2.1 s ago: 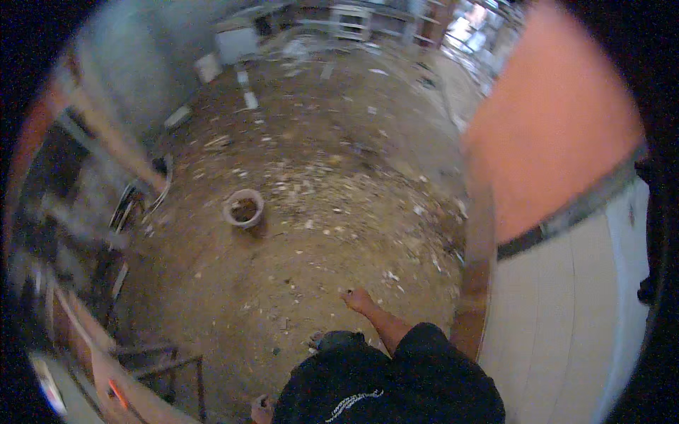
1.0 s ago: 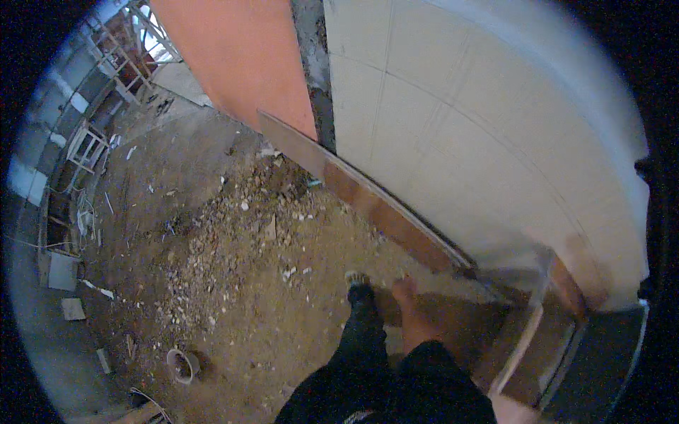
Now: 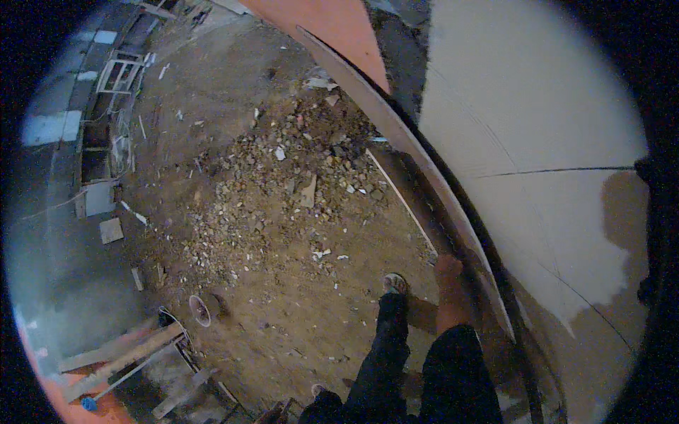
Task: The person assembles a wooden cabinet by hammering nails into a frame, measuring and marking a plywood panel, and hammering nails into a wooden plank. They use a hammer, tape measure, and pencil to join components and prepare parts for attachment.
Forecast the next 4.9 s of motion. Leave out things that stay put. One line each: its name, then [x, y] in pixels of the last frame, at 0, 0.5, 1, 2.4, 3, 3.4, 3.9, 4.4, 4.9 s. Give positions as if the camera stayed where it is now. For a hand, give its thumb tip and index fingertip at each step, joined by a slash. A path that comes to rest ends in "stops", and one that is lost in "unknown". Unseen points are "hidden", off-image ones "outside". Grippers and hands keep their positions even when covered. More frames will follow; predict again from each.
rectangular plywood panel: [440, 235] [279, 292] [208, 418] outside outside outside outside outside outside
left hand: [283, 415]/[283, 410] [304, 409]/[307, 396] [244, 413]/[250, 401] outside outside outside outside outside outside
right hand: [445, 259]/[451, 251] [344, 341]/[344, 330] [259, 416]/[256, 410] [194, 403]/[195, 396] outside outside outside outside outside

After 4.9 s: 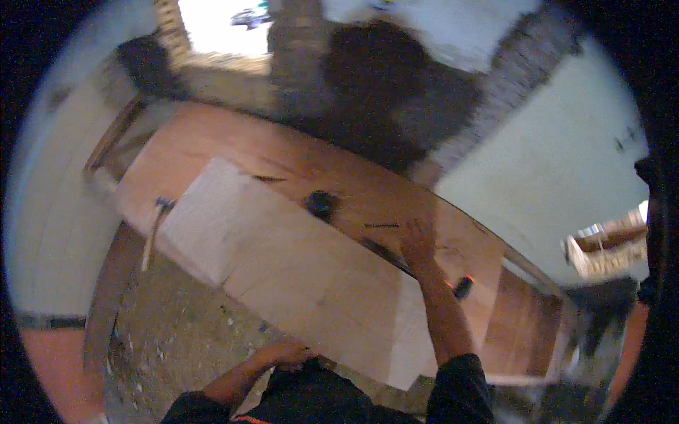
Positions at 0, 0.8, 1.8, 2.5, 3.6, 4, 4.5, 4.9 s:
rectangular plywood panel: [302, 270] [382, 311] stops
dark pencil: [384, 226] outside [488, 413] [539, 386] [530, 359] stops
black tape measure: [320, 204] [334, 196] [459, 415] [482, 413] [514, 369] [508, 371] [498, 374] [499, 374]
left hand: [314, 356]/[304, 356] [344, 198]/[343, 189] outside/[462, 414] [485, 419]/[485, 402] [523, 377]/[524, 376] [518, 376]/[519, 376] [511, 377]/[509, 378] [512, 376]/[509, 378]
right hand: [402, 234]/[403, 219] outside [471, 410]/[461, 413] [525, 381]/[518, 384] [517, 361]/[514, 361] stops

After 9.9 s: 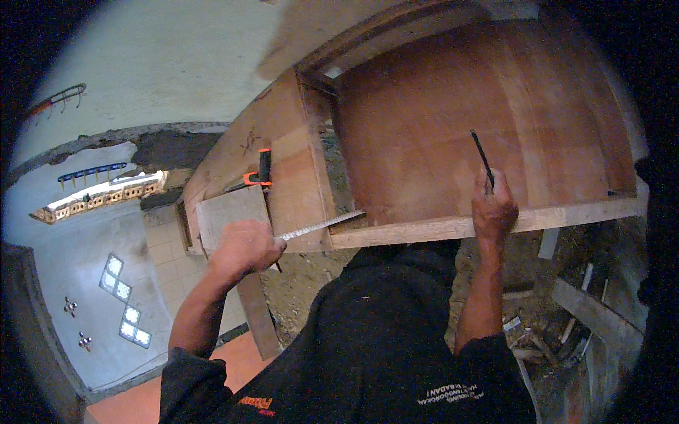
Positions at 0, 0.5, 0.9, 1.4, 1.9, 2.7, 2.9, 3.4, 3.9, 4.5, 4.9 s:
dark pencil: [483, 159] [481, 158] [483, 160] [484, 159] [485, 159] [482, 164] [482, 167] [474, 176] [474, 176] [489, 168] [521, 153]
black tape measure: [274, 242] [273, 242] [275, 241] [277, 241] [277, 241] [227, 118] [242, 99] [254, 86] [255, 81] [244, 96] [264, 255]
left hand: [277, 243]/[258, 245] [278, 243]/[258, 245] [280, 242]/[259, 244] [282, 240]/[261, 243] [280, 243]/[260, 243] [230, 122]/[219, 121] [237, 103]/[230, 103] [252, 89]/[243, 87] [251, 80]/[243, 81] [243, 100]/[235, 105] [265, 245]/[277, 239]
right hand: [481, 172]/[488, 170] [481, 170]/[486, 171] [481, 172]/[487, 171] [483, 171]/[487, 173] [482, 171]/[489, 173] [482, 174]/[490, 181] [483, 176]/[492, 186] [477, 185]/[486, 189] [476, 190]/[484, 187] [486, 181]/[495, 190] [512, 165]/[519, 167]

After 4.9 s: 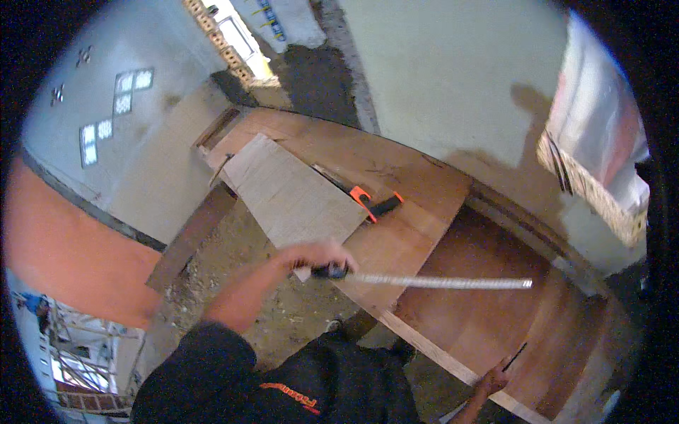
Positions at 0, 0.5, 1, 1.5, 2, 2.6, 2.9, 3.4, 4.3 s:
dark pencil: [513, 357] [408, 255] [382, 234] [385, 235] [388, 229] [338, 212] [343, 212] [323, 236] [322, 248]
black tape measure: [330, 270] [271, 324] [250, 326] [254, 313] [252, 314] [256, 310] stops
left hand: [343, 267]/[354, 272] [271, 320]/[284, 314] [245, 318]/[258, 314] [255, 303]/[264, 303] [253, 305]/[261, 310] [261, 309]/[265, 307] stops
right hand: [504, 359]/[503, 363] [398, 263]/[395, 275] [368, 245]/[367, 249] [371, 246]/[373, 254] [377, 236]/[378, 245] [331, 219]/[333, 224] [335, 216]/[337, 222] [312, 247]/[316, 248] [312, 264]/[312, 261]

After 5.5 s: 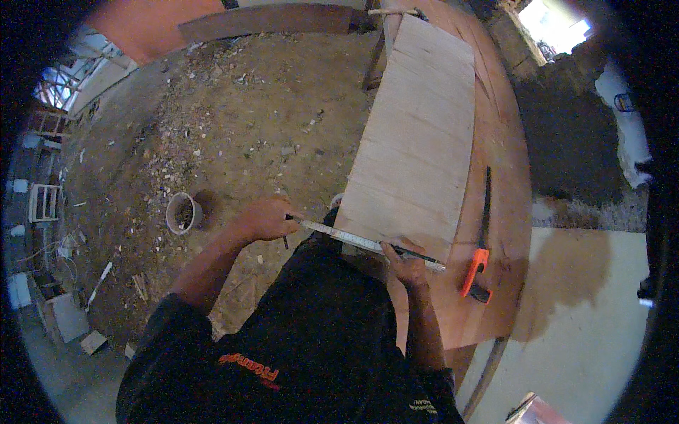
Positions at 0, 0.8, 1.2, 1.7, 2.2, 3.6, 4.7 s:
dark pencil: [411, 254] hidden hidden hidden hidden [400, 203] [477, 58]
black tape measure: [287, 217] [292, 215] [284, 202] [275, 186] [266, 171] [329, 33] [362, 13]
left hand: [293, 226]/[298, 219] [299, 225]/[299, 222] [315, 212]/[319, 212] [306, 205]/[313, 207] [273, 154]/[284, 158] [337, 29]/[338, 34] [365, 16]/[363, 15]
right hand: [385, 246]/[387, 244] [383, 247]/[387, 240] [376, 165]/[383, 156] [370, 135]/[378, 124] [362, 93]/[371, 81] [414, 199]/[428, 203] [461, 44]/[458, 52]

